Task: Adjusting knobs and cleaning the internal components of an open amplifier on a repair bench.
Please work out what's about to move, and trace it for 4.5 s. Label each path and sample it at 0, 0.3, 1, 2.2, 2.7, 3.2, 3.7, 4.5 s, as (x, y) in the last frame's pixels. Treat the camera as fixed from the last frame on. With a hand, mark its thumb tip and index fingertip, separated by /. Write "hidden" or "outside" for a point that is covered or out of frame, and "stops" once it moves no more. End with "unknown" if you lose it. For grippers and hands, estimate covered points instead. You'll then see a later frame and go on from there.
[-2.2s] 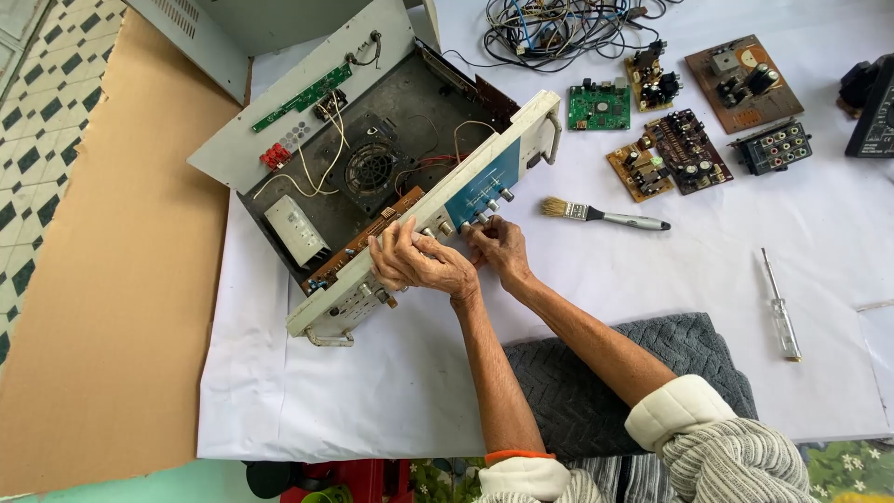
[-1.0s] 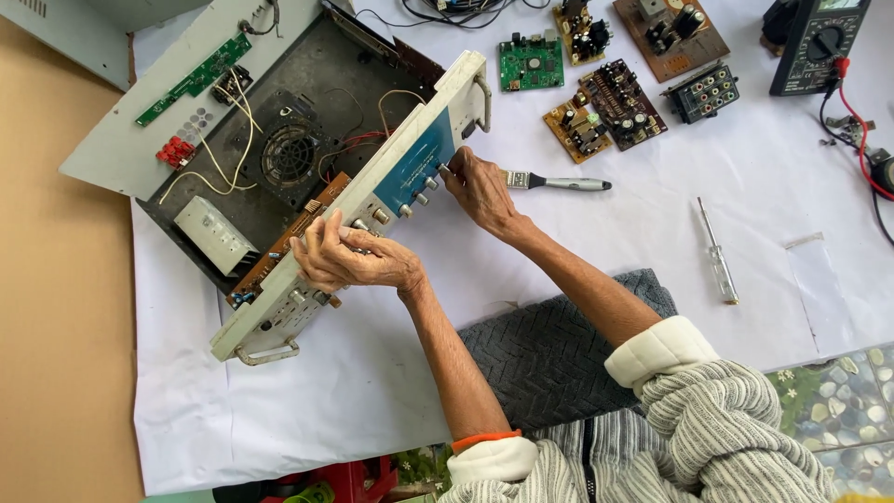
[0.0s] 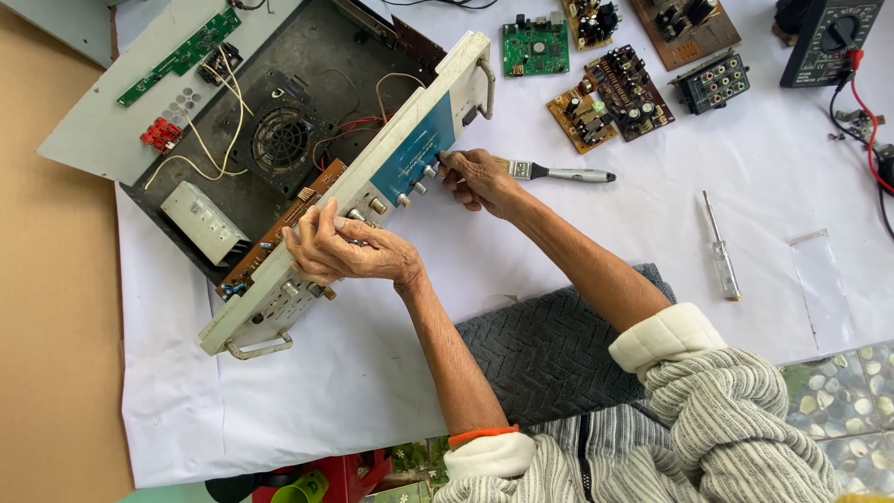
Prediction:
open amplifier with white and blue front panel: (296, 169) (295, 169) (300, 165) (316, 159) (315, 154) (314, 159) (308, 157) (306, 158)
right hand: (440, 156)/(440, 175) (446, 169)/(456, 169) (445, 166)/(455, 165) (476, 126)/(480, 76) (475, 127)/(481, 89) (479, 122)/(478, 82) (469, 114)/(479, 84) (510, 116)/(523, 92)

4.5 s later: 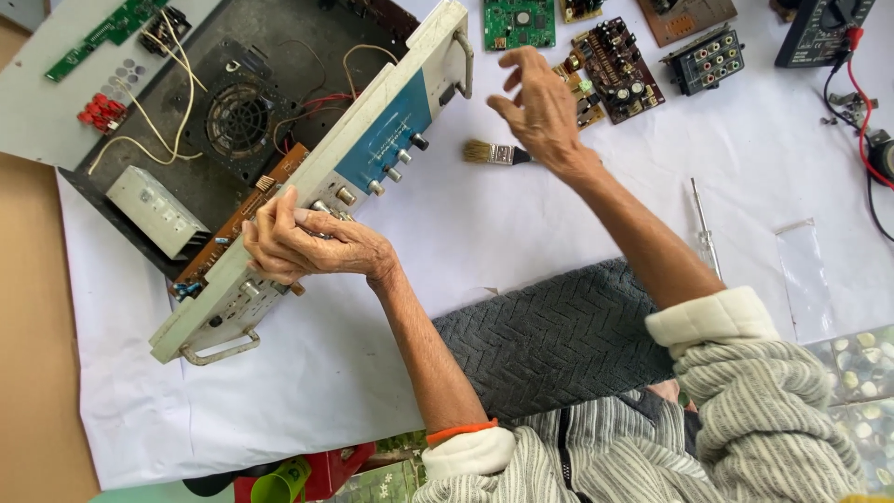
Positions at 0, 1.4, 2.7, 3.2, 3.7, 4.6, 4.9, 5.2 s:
open amplifier with white and blue front panel: (254, 147) (246, 162) (257, 159) (264, 144) (267, 143) (252, 161) stops
left hand: (295, 219)/(291, 192) (289, 223)/(292, 198) (191, 339)/(159, 330) (170, 337)/(166, 325) (175, 341)/(163, 330) (114, 357)/(140, 342) (132, 366)/(162, 352) (139, 375)/(167, 359)
right hand: (491, 94)/(506, 68) (447, 97)/(468, 76) (420, 127)/(469, 79) (424, 132)/(471, 81) (429, 129)/(462, 92) (446, 116)/(457, 112) (457, 108)/(464, 115) (453, 105)/(462, 110)

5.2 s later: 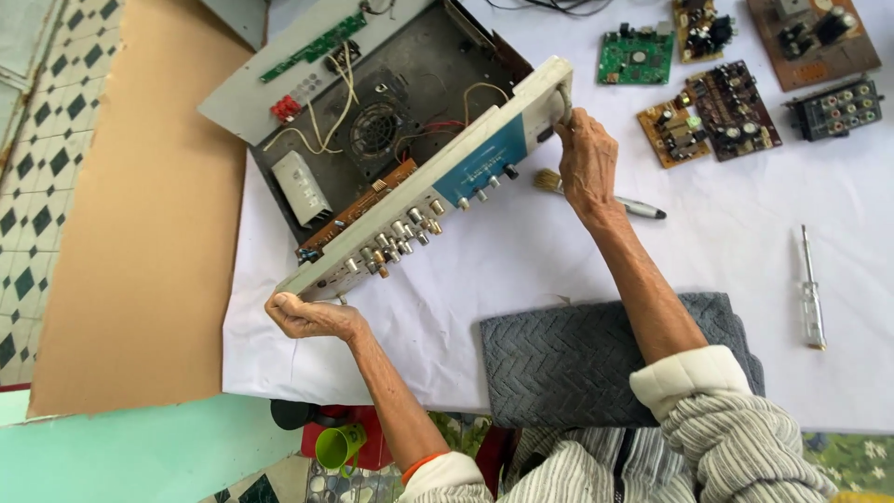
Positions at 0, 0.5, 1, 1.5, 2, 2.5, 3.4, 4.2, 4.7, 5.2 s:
open amplifier with white and blue front panel: (386, 155) (390, 149) (380, 140) (364, 153) (348, 156) (306, 194) (301, 194) (309, 204) (314, 211) (318, 215)
left hand: (278, 297)/(297, 291) (276, 290)/(297, 290) (276, 284)/(291, 282) (303, 298)/(281, 290) (300, 297)/(287, 285) (278, 328)/(268, 318) (273, 335)/(260, 319) (327, 287)/(283, 294) (252, 359)/(243, 343) (265, 332)/(263, 315)
right hand: (558, 125)/(566, 130) (555, 116)/(556, 117) (530, 139)/(541, 105) (530, 127)/(536, 111) (452, 188)/(443, 175) (319, 269)/(287, 250) (324, 212)/(315, 197) unknown

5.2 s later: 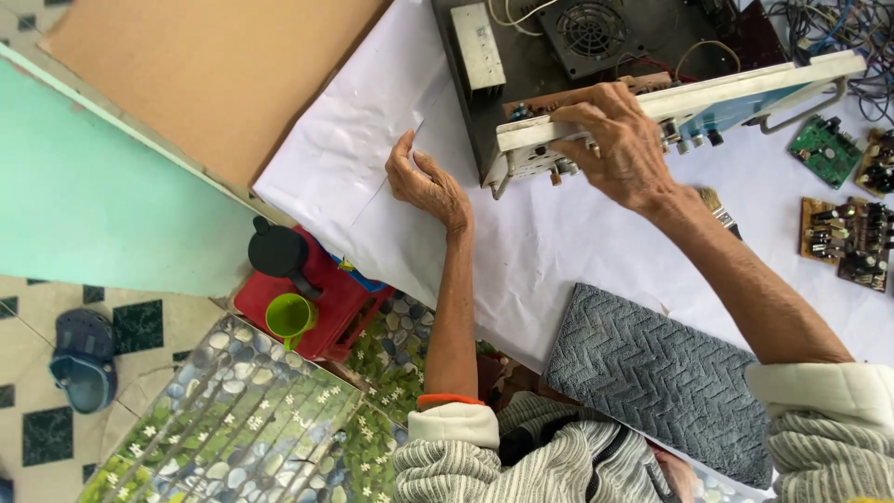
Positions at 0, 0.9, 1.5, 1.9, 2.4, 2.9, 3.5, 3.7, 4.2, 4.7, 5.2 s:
open amplifier with white and blue front panel: (608, 73) (627, 41) (630, 51) (637, 64) (626, 65) (606, 60) (598, 56) stops
small paintbrush with grey and black handle: (726, 222) (726, 222) (726, 222) (726, 222) (726, 222) (726, 222) (738, 240) (737, 239) (800, 207) (777, 176) (779, 171)
left hand: (408, 154)/(407, 135) (423, 111)/(429, 86) (434, 123)/(442, 117) (484, 192)/(484, 169) (562, 188)/(537, 155) (543, 161)/(503, 133) (720, 223)/(720, 194) (743, 188)/(754, 167) (708, 179)/(724, 166) (687, 167)/(687, 145) (668, 180)/(660, 144)
right hand: (550, 143)/(556, 115) (579, 119)/(591, 94) (581, 135)/(588, 110) (596, 167)/(615, 127) (819, 143)/(880, 103) (764, 148)/(820, 102) (733, 253)/(750, 236) (734, 254)/(745, 238) (784, 224)/(783, 213) (750, 193)/(748, 183) (738, 189)/(734, 178)

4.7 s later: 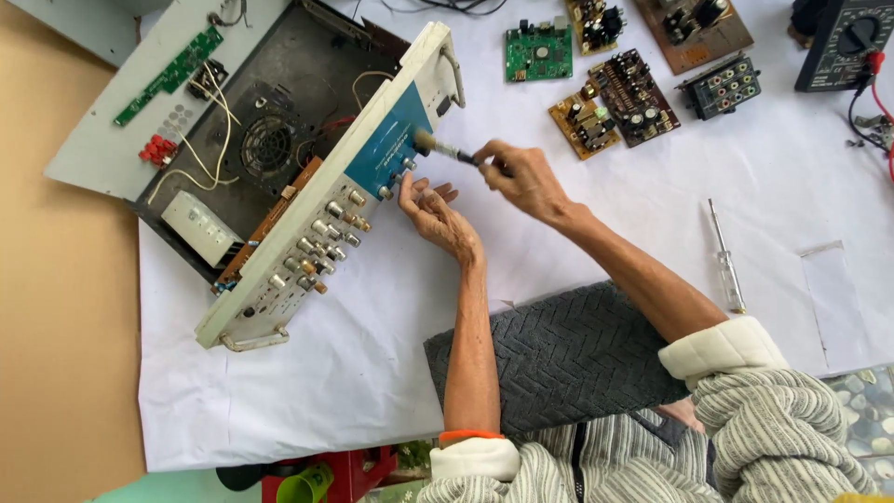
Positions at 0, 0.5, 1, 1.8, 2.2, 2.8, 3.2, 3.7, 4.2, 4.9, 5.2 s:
small paintbrush with grey and black handle: (472, 161) (454, 175) (403, 211) (505, 167) (514, 173) stops
left hand: (423, 192)/(407, 176) (424, 208)/(389, 192) (433, 195)/(401, 184) (435, 185)/(431, 171) (435, 200)/(414, 183) (410, 211)/(392, 200) (414, 204)/(396, 194) (413, 202)/(401, 188) (411, 203)/(399, 191) (402, 210)/(388, 202) (404, 210)/(388, 205)
right hand: (485, 172)/(477, 164) (465, 184)/(456, 177) (422, 223)/(408, 210) (518, 175)/(515, 163) (440, 156)/(436, 159) (419, 152)/(434, 162) (420, 153)/(430, 157) (419, 153)/(430, 157) (414, 150)/(424, 162) (402, 166)/(416, 180) (405, 161)/(411, 174)

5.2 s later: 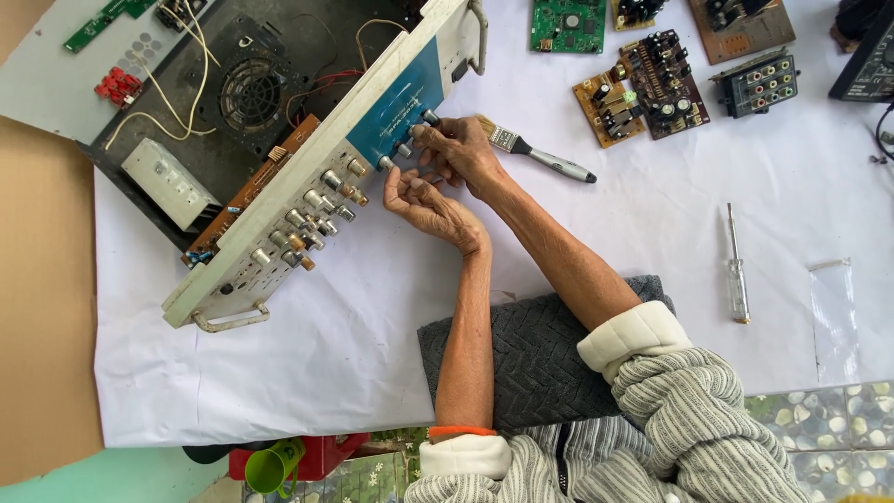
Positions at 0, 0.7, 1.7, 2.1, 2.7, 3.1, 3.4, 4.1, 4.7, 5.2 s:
small paintbrush with grey and black handle: (532, 152) (532, 152) (532, 152) (532, 152) (532, 152) (532, 152) (532, 152) (532, 152) (544, 168) (686, 213)
right hand: (415, 127)/(419, 143) (416, 132)/(420, 144) (403, 153)/(414, 155) (405, 160)/(415, 151) (469, 78)/(472, 87) (476, 82)/(471, 82) (478, 112)/(457, 78) (482, 106)/(466, 81) (541, 171)/(542, 148) (666, 219)/(678, 200)

